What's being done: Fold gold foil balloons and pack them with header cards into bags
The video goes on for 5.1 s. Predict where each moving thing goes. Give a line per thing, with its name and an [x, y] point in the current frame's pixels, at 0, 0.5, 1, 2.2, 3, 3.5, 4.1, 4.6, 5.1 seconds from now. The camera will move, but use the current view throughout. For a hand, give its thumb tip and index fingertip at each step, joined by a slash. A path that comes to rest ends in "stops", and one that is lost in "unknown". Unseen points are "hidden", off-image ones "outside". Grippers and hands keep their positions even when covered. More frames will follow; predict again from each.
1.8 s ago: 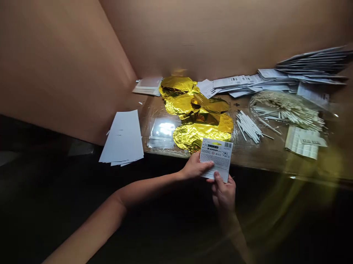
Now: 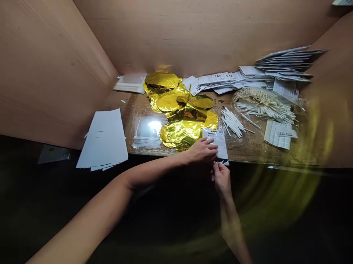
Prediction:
printed header card in clear bag: [216, 144] hidden hidden [212, 78] stops
gold foil balloon: hidden hidden hidden [192, 120] [198, 104] [191, 107] [195, 141] [195, 143] [188, 147]
right hand: [214, 161]/[213, 167] [212, 160]/[205, 159] [238, 163]/[238, 161] [202, 120]/[203, 115] [201, 95]/[204, 95] [196, 116]/[195, 111] [200, 158]/[193, 154] [202, 142]/[201, 142] [195, 148]/[198, 151]

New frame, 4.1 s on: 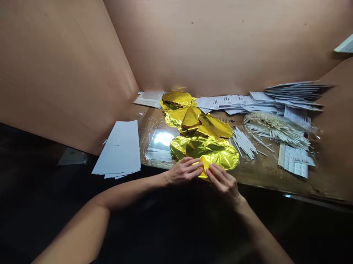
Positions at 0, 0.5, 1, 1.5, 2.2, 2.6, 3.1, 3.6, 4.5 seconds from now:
gold foil balloon: [207, 158] [206, 160] [200, 164] [212, 167] [198, 178] [186, 168] [180, 174] hidden hidden
white printed header card: [120, 147] [120, 147] [120, 147] [120, 147] [120, 147] [120, 147] [120, 147] [118, 138] [193, 185]
left hand: [195, 172]/[203, 170] [203, 167]/[205, 158] unknown
right hand: [212, 176]/[204, 172] [213, 160]/[212, 160] [206, 165]/[209, 168] [206, 157]/[211, 162] [200, 158]/[199, 157] [187, 170]/[187, 166] [180, 172]/[184, 174] unknown

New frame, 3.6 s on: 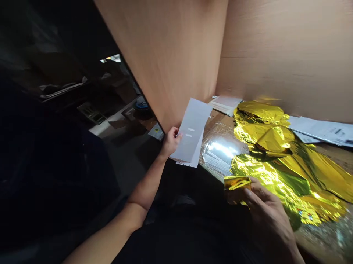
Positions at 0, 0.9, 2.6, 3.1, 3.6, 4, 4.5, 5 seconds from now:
white printed header card: [191, 130] [261, 222] [261, 200] [256, 202] [255, 210] [248, 210] [261, 213] [263, 207]
clear plastic bag: hidden [227, 149] [227, 149] [223, 147] [221, 143] [237, 159] [261, 188] [268, 189]
left hand: [186, 135]/[184, 133] [262, 203]/[251, 201] [221, 148]/[212, 135] [211, 121]/[210, 121] [211, 125]/[210, 129] [254, 167]/[255, 169] [263, 187]/[259, 190] [276, 190]/[272, 187]

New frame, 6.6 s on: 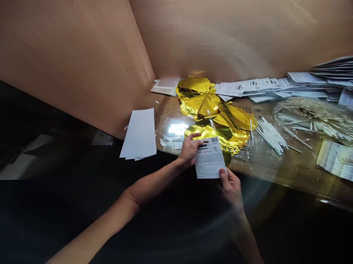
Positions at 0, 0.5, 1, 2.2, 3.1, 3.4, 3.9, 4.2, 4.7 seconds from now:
white printed header card: [210, 158] [208, 162] [212, 160] [215, 152] [211, 153] [209, 153] [207, 152] [209, 154] [209, 156]
left hand: [204, 141]/[200, 134] [203, 145]/[201, 139] [202, 144]/[199, 139] [202, 138]/[196, 135] [204, 141]/[195, 136] [206, 144]/[195, 139] [203, 142]/[194, 136] [208, 144]/[199, 136] [212, 146]/[202, 137]
right hand: [222, 169]/[214, 169] [216, 172]/[210, 169] [217, 167]/[219, 166] [228, 151]/[231, 155] [212, 167]/[212, 170] [216, 164]/[216, 163] [225, 155]/[222, 151] [221, 155]/[222, 154] [223, 154]/[227, 153]

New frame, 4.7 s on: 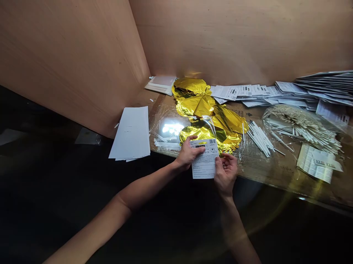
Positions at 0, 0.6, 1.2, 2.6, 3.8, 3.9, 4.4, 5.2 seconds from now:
white printed header card: [205, 158] [217, 159] [241, 163] [239, 149] [244, 92] [244, 88] stops
clear plastic bag: [204, 147] [216, 156] [241, 161] [239, 148] [244, 92] [244, 88] stops
gold foil balloon: [231, 120] [231, 120] [231, 120] [231, 120] [231, 120] [227, 117] [226, 120] [233, 94]
left hand: [207, 148]/[197, 139] [217, 150]/[213, 146] [228, 174]/[233, 163] [227, 159]/[227, 160] [201, 155]/[202, 151] [203, 154]/[203, 150] [220, 118]/[214, 121] [238, 75]/[242, 72]
right hand: [217, 156]/[221, 156] [214, 170]/[214, 178] [226, 175]/[223, 179] [275, 180]/[261, 174] unknown

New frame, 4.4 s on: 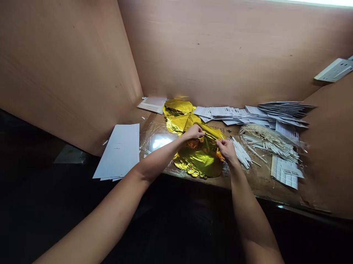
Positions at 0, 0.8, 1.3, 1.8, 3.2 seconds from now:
gold foil balloon: [211, 136] [213, 116] [209, 160] [201, 166] [197, 178]
left hand: [205, 135]/[201, 138] [215, 103]/[218, 101] [193, 174]/[196, 176] [194, 183]/[194, 184] [195, 171]/[196, 173]
right hand: [215, 138]/[218, 147] [228, 108]/[226, 111] [214, 184]/[206, 181] [208, 188]/[203, 188] [201, 179]/[201, 181]

